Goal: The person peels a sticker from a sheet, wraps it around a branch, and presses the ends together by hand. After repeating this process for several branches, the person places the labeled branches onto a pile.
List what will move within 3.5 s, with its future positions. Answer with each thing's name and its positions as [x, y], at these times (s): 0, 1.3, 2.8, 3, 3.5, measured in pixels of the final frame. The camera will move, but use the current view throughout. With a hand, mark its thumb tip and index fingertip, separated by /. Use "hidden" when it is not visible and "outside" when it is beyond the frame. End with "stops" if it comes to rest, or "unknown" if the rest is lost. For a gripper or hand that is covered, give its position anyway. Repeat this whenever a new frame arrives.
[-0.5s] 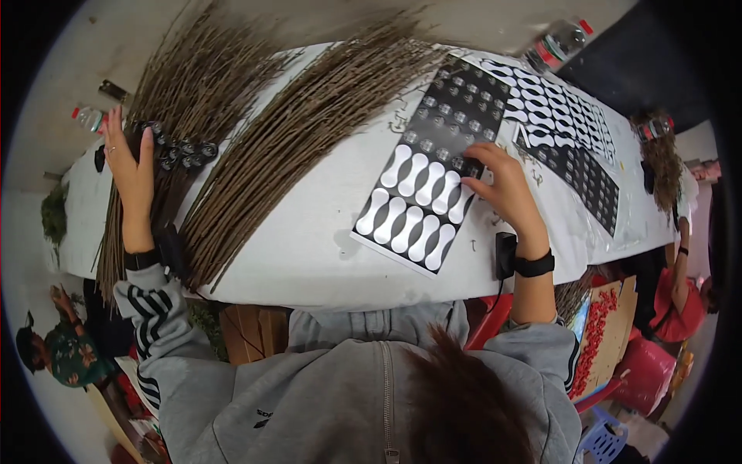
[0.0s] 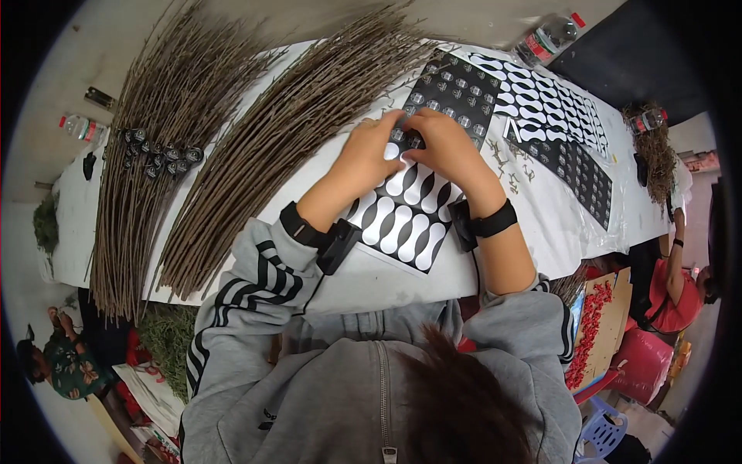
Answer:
dumbbell-shaped sticker: [406, 130] [416, 131] [464, 81] [468, 59] [488, 70]
thin brown branch: hidden hidden [265, 41] [309, 57] [408, 108]
left hand: [397, 156]/[400, 113] [418, 144]/[406, 89] [249, 77]/[247, 62] [293, 83]/[299, 72] [378, 118]/[377, 106]
right hand: [412, 154]/[409, 131] [427, 129]/[427, 120] [492, 88]/[485, 78] [501, 83]/[502, 66] [492, 81]/[492, 69]

